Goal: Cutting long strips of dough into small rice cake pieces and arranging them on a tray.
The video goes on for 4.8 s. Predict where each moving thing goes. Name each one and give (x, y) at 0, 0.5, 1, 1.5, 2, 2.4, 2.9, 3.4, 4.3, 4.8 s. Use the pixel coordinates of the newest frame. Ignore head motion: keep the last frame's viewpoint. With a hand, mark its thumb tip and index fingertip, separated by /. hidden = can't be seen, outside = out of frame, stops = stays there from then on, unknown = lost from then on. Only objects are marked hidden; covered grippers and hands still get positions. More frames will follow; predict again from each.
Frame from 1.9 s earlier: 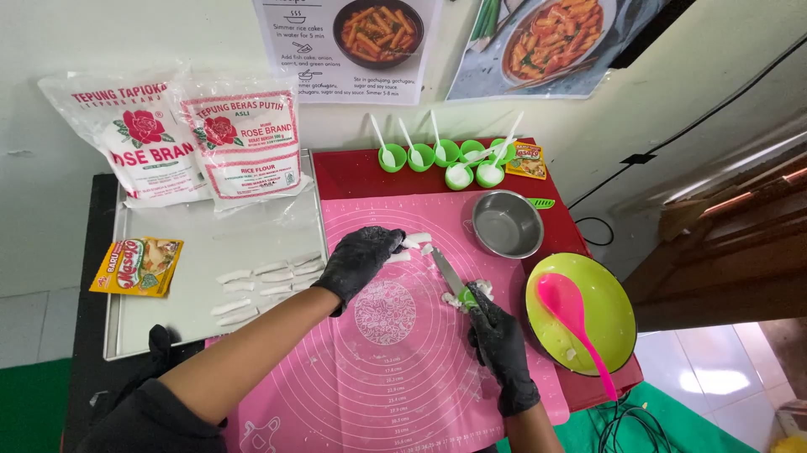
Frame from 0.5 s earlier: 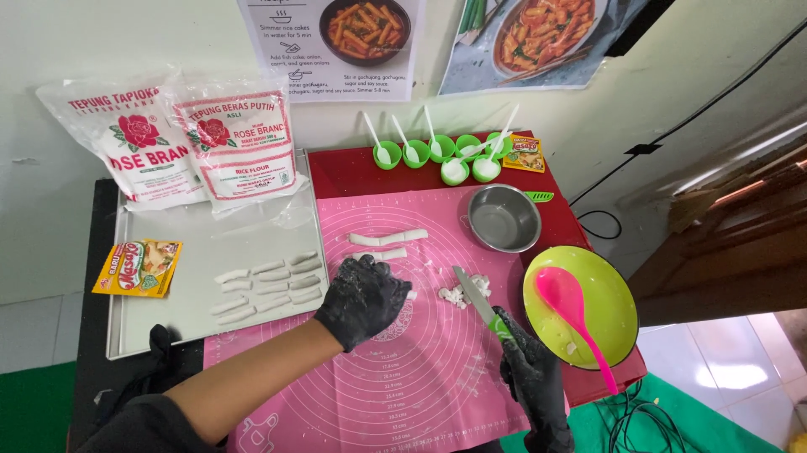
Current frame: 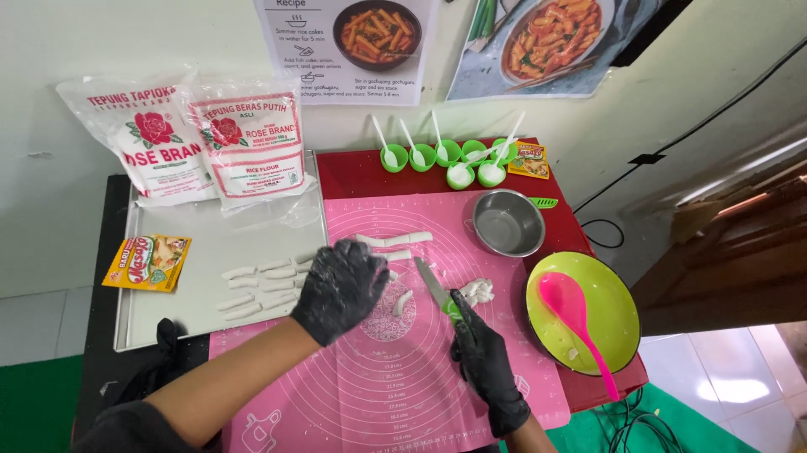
green-handled knife: (440, 296) (438, 296) (468, 312) (490, 315) (413, 289) (407, 289) stops
left hand: (387, 266)/(370, 274) (375, 259)/(375, 239) (415, 302)/(386, 263) (465, 293)/(450, 264) (362, 240)/(357, 226) (375, 265)/(374, 239) (385, 297)/(369, 249) (385, 295)/(368, 247) (388, 289)/(372, 243) (393, 289)/(373, 242)
right hand: (458, 321)/(455, 295) (455, 342)/(459, 313) (485, 353)/(487, 322) (501, 356)/(508, 320) (422, 332)/(427, 293) (416, 332)/(420, 291) (416, 333)/(420, 290) (416, 333)/(419, 291) (407, 337)/(413, 295) (404, 339)/(416, 331)

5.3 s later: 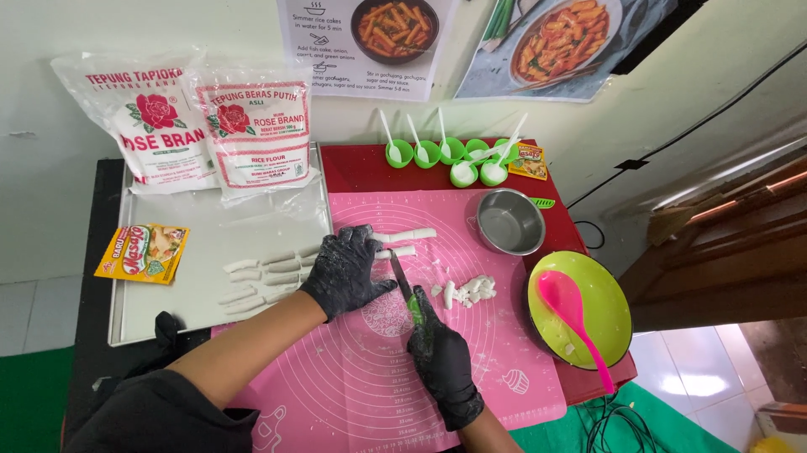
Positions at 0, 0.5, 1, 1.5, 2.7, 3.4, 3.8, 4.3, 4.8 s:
green-handled knife: (406, 291) (407, 292) (409, 296) (423, 304) (436, 299) stops
white dough piece: hidden hidden (382, 257) (382, 260) (381, 255) (223, 260) (191, 292) (208, 312) (208, 313)
left hand: (394, 285)/(374, 242) (398, 285)/(373, 249) (393, 282)/(370, 251) (383, 275)/(374, 250) (384, 254)/(372, 252) (227, 263)/(212, 258) (182, 303)/(182, 308) (198, 314)/(182, 306) (200, 319)/(183, 311)
right hand: (415, 332)/(421, 297) (419, 330)/(423, 294) (423, 339)/(428, 302) (438, 349)/(441, 316) (452, 338)/(455, 305) (448, 337)/(452, 304) stops

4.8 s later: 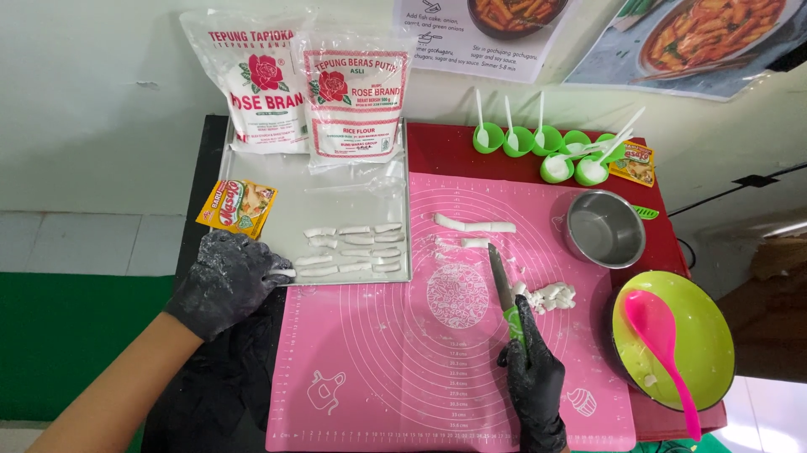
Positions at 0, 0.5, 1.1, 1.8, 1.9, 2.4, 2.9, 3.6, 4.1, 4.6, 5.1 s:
green-handled knife: (506, 298) (501, 301) (500, 302) (500, 301) (500, 301) (505, 304) (508, 307) (520, 309) (553, 283) (535, 232) (538, 265)
left hand: (277, 276)/(262, 266) (285, 277)/(273, 264) (284, 270)/(269, 275) (259, 264)/(270, 254) (257, 261)/(270, 251) (246, 295)/(236, 263) (244, 348)/(244, 309) (238, 341)/(59, 316) (509, 379)/(515, 245) (526, 142)/outside (494, 264)/(492, 240)
right hand: (516, 338)/(526, 303) (511, 339)/(521, 307) (512, 339)/(520, 307) (510, 338)/(519, 306) (510, 338)/(520, 306) (513, 341)/(524, 307) (520, 344)/(527, 308) (532, 350)/(539, 312) (577, 319)/(578, 270) (555, 259)/(530, 245) (555, 305)/(539, 272)

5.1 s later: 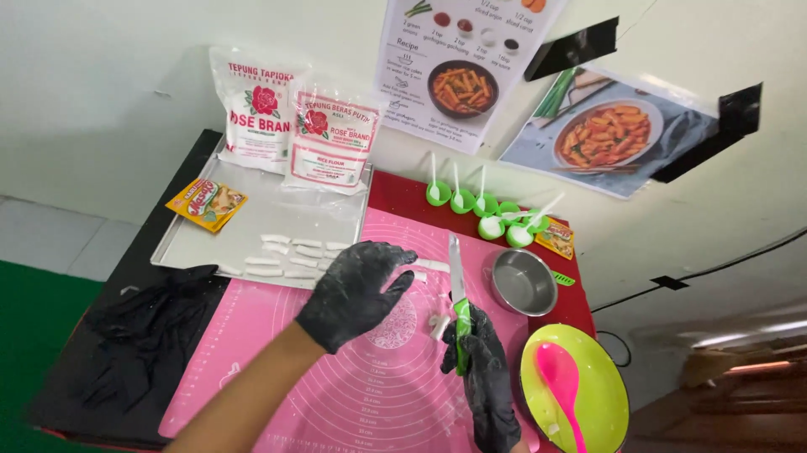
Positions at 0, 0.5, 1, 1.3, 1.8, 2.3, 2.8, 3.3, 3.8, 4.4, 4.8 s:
green-handled knife: (459, 297) (459, 293) (440, 356) (383, 376) (363, 426) (472, 290) (468, 277) (466, 306) (463, 315) (458, 320) (463, 313)
left hand: (413, 275)/(415, 255) (405, 281)/(388, 262) (379, 261)/(363, 239) (375, 268)/(344, 243) (360, 280)/(369, 243) (387, 258)/(384, 253) (402, 265)/(410, 254) (399, 280)/(400, 273) (415, 302)/(413, 273) (411, 298)/(411, 272) (411, 296)/(411, 271)
right hand: (467, 331)/(461, 306) (450, 323)/(472, 288) (414, 339)/(410, 331) (373, 374)/(379, 349) (349, 401)/(360, 409) (459, 305)/(477, 295) (468, 296)/(483, 285) (469, 324)/(483, 312) (467, 330)/(480, 318) (465, 336)/(475, 320) (470, 330)/(477, 313)

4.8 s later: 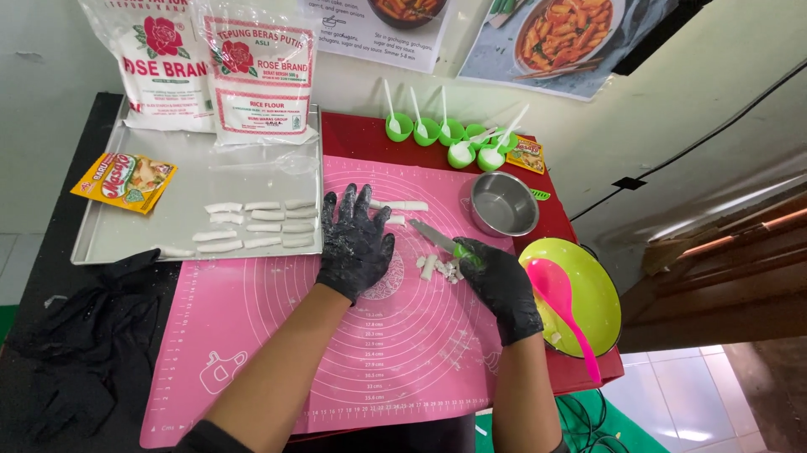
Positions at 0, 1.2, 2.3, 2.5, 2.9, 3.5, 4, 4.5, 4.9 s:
green-handled knife: (448, 244) (448, 247) (451, 243) (450, 243) (450, 244) (463, 259) (474, 260) (478, 251) (453, 245)
left hand: (392, 236)/(386, 211) (390, 236)/(384, 212) (389, 237)/(384, 211) (389, 237)/(384, 211) (389, 237)/(384, 211) (396, 239)/(402, 234) (416, 245)/(402, 243) (401, 235)/(392, 225) (370, 234)/(376, 209)
right hand: (458, 259)/(461, 242) (459, 263)/(459, 245) (462, 259)/(461, 240) (464, 259)/(462, 240) (462, 257)/(461, 241) (476, 271)/(468, 253) (491, 266)/(481, 256) (494, 260)/(487, 250) (459, 259)/(463, 242)

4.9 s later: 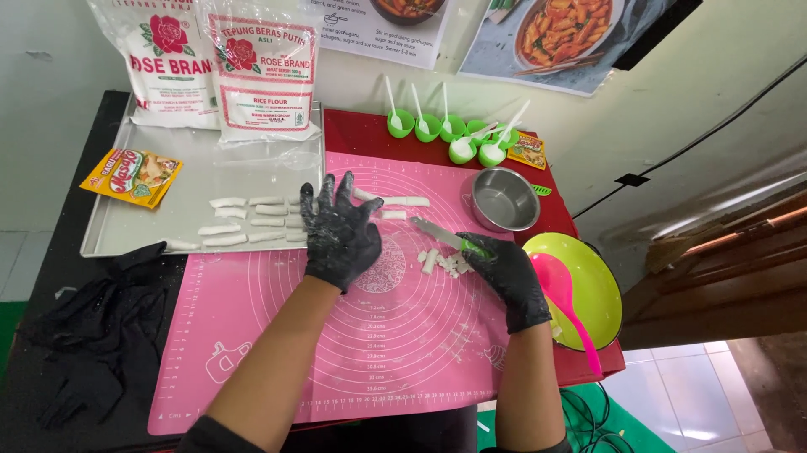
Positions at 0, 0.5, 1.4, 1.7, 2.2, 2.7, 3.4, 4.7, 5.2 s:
green-handled knife: (454, 240) (449, 244) (438, 245) (431, 248) (431, 248) (428, 247) (430, 252) (418, 253) (420, 249)
left hand: (371, 229)/(377, 205) (388, 241)/(386, 204) (394, 245)/(393, 209) (395, 245)/(396, 211) (396, 246)/(396, 209) (395, 243)/(393, 210) (387, 235)/(391, 208) (381, 228)/(388, 196) (374, 221)/(386, 190)
right hand: (459, 253)/(464, 238) (458, 255)/(461, 242) (444, 255)/(452, 246) (435, 263)/(441, 256) (429, 264)/(437, 247) (428, 264)/(438, 246) (429, 269)/(440, 258) (405, 267)/(447, 241) (410, 267)/(442, 238)

